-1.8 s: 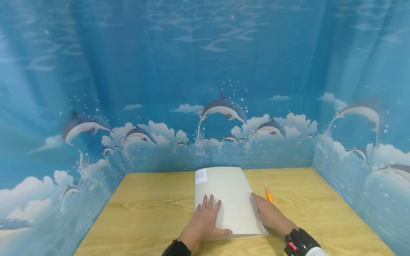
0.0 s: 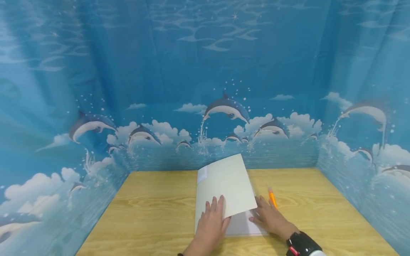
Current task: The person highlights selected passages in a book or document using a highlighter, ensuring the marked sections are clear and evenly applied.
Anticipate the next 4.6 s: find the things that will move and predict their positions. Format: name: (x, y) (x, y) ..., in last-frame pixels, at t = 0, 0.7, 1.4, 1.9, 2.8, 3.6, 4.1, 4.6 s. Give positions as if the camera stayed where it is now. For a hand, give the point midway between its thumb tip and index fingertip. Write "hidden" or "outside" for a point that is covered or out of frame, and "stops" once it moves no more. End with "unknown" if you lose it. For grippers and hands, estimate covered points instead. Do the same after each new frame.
pale grey clip folder: (226, 191) (192, 189) (191, 203) (193, 204) (193, 203) (191, 200) stops
left hand: (224, 207) (178, 176) (144, 210) (158, 216) (160, 215) (184, 204) (211, 221) (214, 225)

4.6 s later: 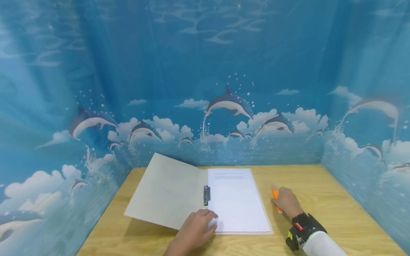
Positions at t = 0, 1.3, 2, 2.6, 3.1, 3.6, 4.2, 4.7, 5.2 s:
orange highlighter: (277, 198) (235, 210) (230, 210) (231, 212) (261, 196) (262, 195) (268, 190) (280, 188) (292, 189)
translucent highlighter cap: (274, 187) hidden hidden hidden (201, 208) (205, 212) (247, 208) (277, 204) hidden
left hand: (217, 223) (226, 213) (220, 213) (221, 215) (200, 211) (205, 214) (245, 210) (277, 205) (289, 208)
right hand: (275, 200) (238, 212) (232, 210) (233, 211) (265, 197) (264, 198) (270, 193) (280, 191) (291, 192)

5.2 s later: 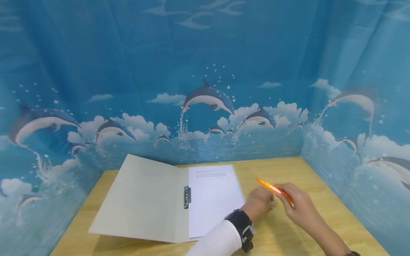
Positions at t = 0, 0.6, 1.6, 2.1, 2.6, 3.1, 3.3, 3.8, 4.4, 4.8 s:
orange highlighter: (274, 190) (277, 191) (263, 188) (243, 183) (224, 166) (223, 165) (223, 165) (220, 162) (208, 162) (207, 164)
left hand: (271, 205) (274, 208) (217, 213) (212, 217) (211, 216) (200, 213) stops
right hand: (273, 192) (276, 193) (259, 188) (238, 182) (220, 166) (219, 163) (218, 163) (214, 159) (203, 162) (202, 165)

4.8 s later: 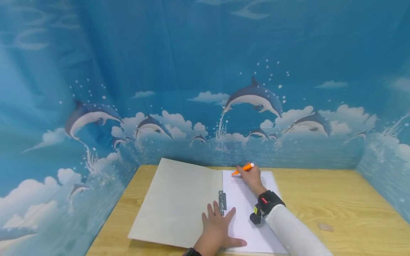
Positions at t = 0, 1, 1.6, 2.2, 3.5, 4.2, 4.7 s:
orange highlighter: (243, 169) (239, 171) (241, 171) (246, 171) (258, 171) (264, 171) (269, 171)
right hand: (238, 170) (237, 172) (237, 172) (241, 173) (252, 173) (260, 173) (265, 173)

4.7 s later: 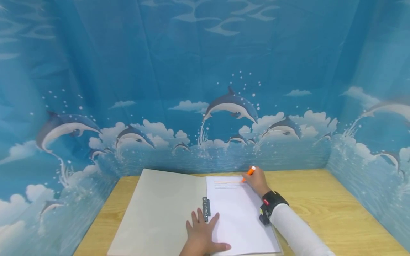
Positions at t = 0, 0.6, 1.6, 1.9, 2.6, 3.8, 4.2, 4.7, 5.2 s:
orange highlighter: (249, 174) (252, 173) (236, 168) (225, 172) (220, 175) (221, 175) (222, 175) (225, 174) (229, 174)
right hand: (246, 175) (249, 175) (233, 172) (222, 174) (217, 177) (218, 178) (219, 178) (222, 177) (225, 177)

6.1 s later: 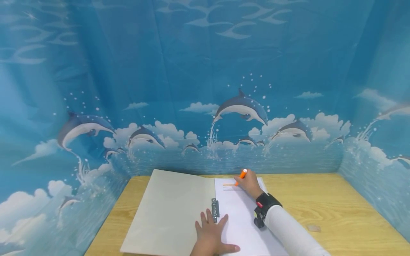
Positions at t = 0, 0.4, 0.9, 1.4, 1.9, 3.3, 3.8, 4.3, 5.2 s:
orange highlighter: (242, 176) (238, 172) (231, 176) (230, 177) (229, 178) (233, 178) (237, 178) (241, 178) (248, 178)
right hand: (238, 179) (234, 175) (227, 179) (227, 180) (226, 181) (230, 181) (234, 181) (239, 181) (245, 181)

